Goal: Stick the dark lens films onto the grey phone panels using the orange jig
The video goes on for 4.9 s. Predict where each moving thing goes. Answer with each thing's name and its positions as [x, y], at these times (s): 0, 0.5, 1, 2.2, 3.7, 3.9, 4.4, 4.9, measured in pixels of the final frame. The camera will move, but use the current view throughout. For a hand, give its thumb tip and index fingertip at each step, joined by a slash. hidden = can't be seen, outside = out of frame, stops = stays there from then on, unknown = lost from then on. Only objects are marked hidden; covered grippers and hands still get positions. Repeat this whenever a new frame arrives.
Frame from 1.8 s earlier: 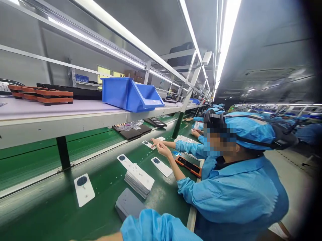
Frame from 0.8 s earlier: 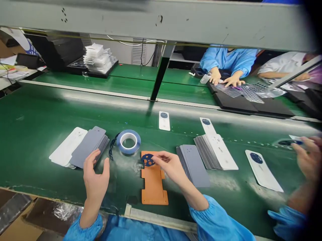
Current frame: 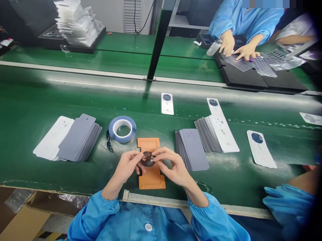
phone panel, grey inside and white outside: [195, 149] [195, 149] [195, 149] [195, 149] [161, 162] [153, 164] [151, 164] [151, 164]
round dark lens film: [147, 159] [149, 151] [150, 148] [150, 148] [147, 150] hidden hidden hidden
left hand: [145, 153]/[146, 160] [143, 148]/[144, 151] [143, 149]/[140, 149] [144, 149]/[139, 150] [143, 166]/[144, 150] [147, 168]/[144, 149] [146, 170]/[150, 152] [149, 171]/[149, 152]
right hand: [158, 161]/[153, 162] [154, 149]/[153, 148] [154, 148]/[155, 147] [156, 147]/[158, 148] [165, 146]/[161, 143] [154, 147]/[150, 144] [154, 153]/[148, 145] [155, 163]/[153, 151]

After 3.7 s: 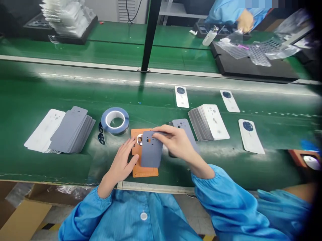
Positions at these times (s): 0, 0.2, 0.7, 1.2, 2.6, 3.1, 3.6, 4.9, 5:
phone panel, grey inside and white outside: [151, 149] [145, 152] [144, 152] [143, 152] [147, 96] [171, 87] stops
round dark lens film: [140, 139] hidden hidden hidden [147, 90] [175, 90] stops
round dark lens film: hidden hidden hidden hidden [104, 140] [104, 141] [110, 144] [143, 139] [143, 139]
clear plastic backing sheet: [100, 162] [100, 162] [100, 162] [100, 162] [108, 153] [105, 164] [109, 162] [99, 155] [99, 155]
left hand: [136, 155]/[137, 140] [140, 157]/[137, 139] [140, 159]/[144, 142] [142, 159]/[143, 141] [103, 140]/[106, 136] [100, 140]/[107, 140] [105, 139]/[112, 139] [137, 138]/[134, 139] [137, 139]/[134, 139]
right hand: [156, 134]/[153, 132] [146, 135]/[143, 134] [147, 142]/[142, 135] [149, 152]/[146, 141] [154, 99]/[155, 95] [113, 137]/[108, 133] [115, 140]/[112, 141] [147, 138]/[149, 135] [147, 137]/[149, 135]

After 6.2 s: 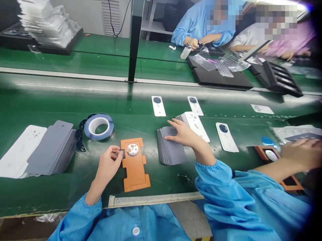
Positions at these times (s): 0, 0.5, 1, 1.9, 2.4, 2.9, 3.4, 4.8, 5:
phone panel, grey inside and white outside: [174, 146] [178, 147] [148, 155] [134, 164] [133, 166] [121, 171] [141, 113] [152, 106] [152, 106]
round dark lens film: [132, 150] [132, 150] [132, 150] hidden hidden [117, 157] [139, 104] [150, 101] [150, 101]
left hand: [121, 153]/[120, 151] [124, 160]/[122, 154] [122, 160]/[122, 149] [128, 170]/[130, 152] [128, 170]/[128, 154] [126, 176]/[125, 168] [116, 178]/[119, 173] [81, 189]/[83, 188] [83, 184]/[84, 187]
right hand: [165, 137]/[166, 122] [175, 130]/[174, 125] [152, 137]/[152, 132] [137, 153]/[130, 147] [139, 159]/[133, 149] [137, 181]/[134, 166] [147, 118]/[147, 111] [87, 191]/[79, 186] [90, 189]/[82, 190]

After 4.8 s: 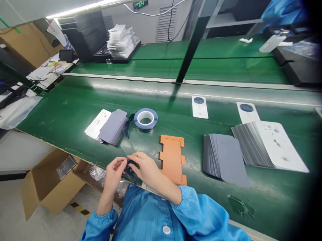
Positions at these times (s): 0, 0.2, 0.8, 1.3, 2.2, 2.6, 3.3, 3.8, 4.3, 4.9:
phone panel, grey inside and white outside: [231, 159] [231, 159] [231, 159] [231, 159] [231, 159] [231, 159] [231, 159] [231, 159] [231, 159] [199, 158]
round dark lens film: [131, 165] [130, 167] [172, 158] [173, 146] stops
clear plastic backing sheet: [130, 174] [130, 173] [128, 150] stops
left hand: [127, 161]/[127, 161] [128, 157]/[128, 161] [145, 149]/[143, 148] [167, 144]/[163, 145] [167, 145]/[163, 145] [166, 145]/[163, 145] [166, 145]/[163, 145] [166, 145]/[162, 145] [163, 147]/[161, 147] [163, 154]/[164, 141]
right hand: [130, 164]/[126, 158] [132, 164]/[127, 162] [178, 160]/[178, 160] [179, 148]/[177, 138] [179, 147]/[177, 136] [184, 145]/[183, 137] [187, 145]/[184, 137] [191, 151]/[184, 140] [223, 148]/[226, 135] [209, 140]/[210, 135]

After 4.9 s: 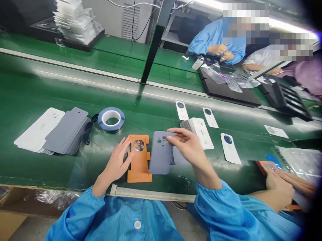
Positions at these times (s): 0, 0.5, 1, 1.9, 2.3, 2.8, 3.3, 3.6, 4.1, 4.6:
phone panel, grey inside and white outside: [160, 153] [140, 157] [140, 160] [134, 156] [156, 106] [161, 106] stops
round dark lens film: [139, 145] hidden hidden [131, 143] [156, 100] [160, 100] stops
round dark lens film: hidden hidden hidden hidden hidden hidden [108, 147] [110, 146] [104, 140] [115, 147]
clear plastic backing sheet: [87, 163] [87, 163] [87, 163] [87, 163] [87, 163] [87, 163] [103, 165] [103, 168] [97, 165] [108, 164]
left hand: [131, 154]/[132, 141] [136, 158]/[131, 137] [135, 157]/[140, 143] [131, 149]/[127, 143] [105, 149]/[105, 146] [96, 150]/[93, 144] [108, 157]/[110, 148] [106, 152]/[108, 146] [98, 146]/[96, 143] [112, 153]/[112, 146]
right hand: [167, 136]/[168, 131] [145, 144]/[143, 138] [144, 153]/[139, 141] [141, 156]/[141, 142] [157, 103]/[159, 102] [144, 113]/[144, 113] [110, 144]/[106, 140] [113, 144]/[112, 139] [126, 153]/[125, 154] [116, 146]/[113, 142]

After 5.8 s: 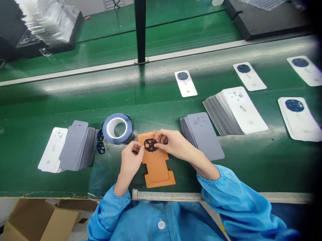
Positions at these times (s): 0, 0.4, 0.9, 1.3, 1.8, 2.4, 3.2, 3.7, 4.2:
phone panel, grey inside and white outside: [205, 135] [205, 135] [205, 135] [205, 135] [205, 135] [209, 137] [155, 159] [155, 158] [141, 162]
round dark lens film: [150, 145] [151, 145] [152, 145] [151, 144] [151, 146] [150, 147] hidden hidden [136, 150]
left hand: [143, 147]/[142, 148] [145, 146]/[142, 148] [144, 146]/[142, 149] [144, 147]/[142, 149] [145, 148]/[142, 149] [141, 152]/[141, 151] [151, 168]/[139, 144] [153, 168]/[152, 147] [133, 160]/[129, 148]
right hand: [157, 144]/[157, 142] [157, 144]/[157, 142] [157, 144]/[161, 143] [158, 141]/[162, 141] [167, 138]/[166, 139] [199, 124]/[200, 113] [153, 146]/[150, 140] [159, 155]/[150, 145] [156, 176]/[149, 161]

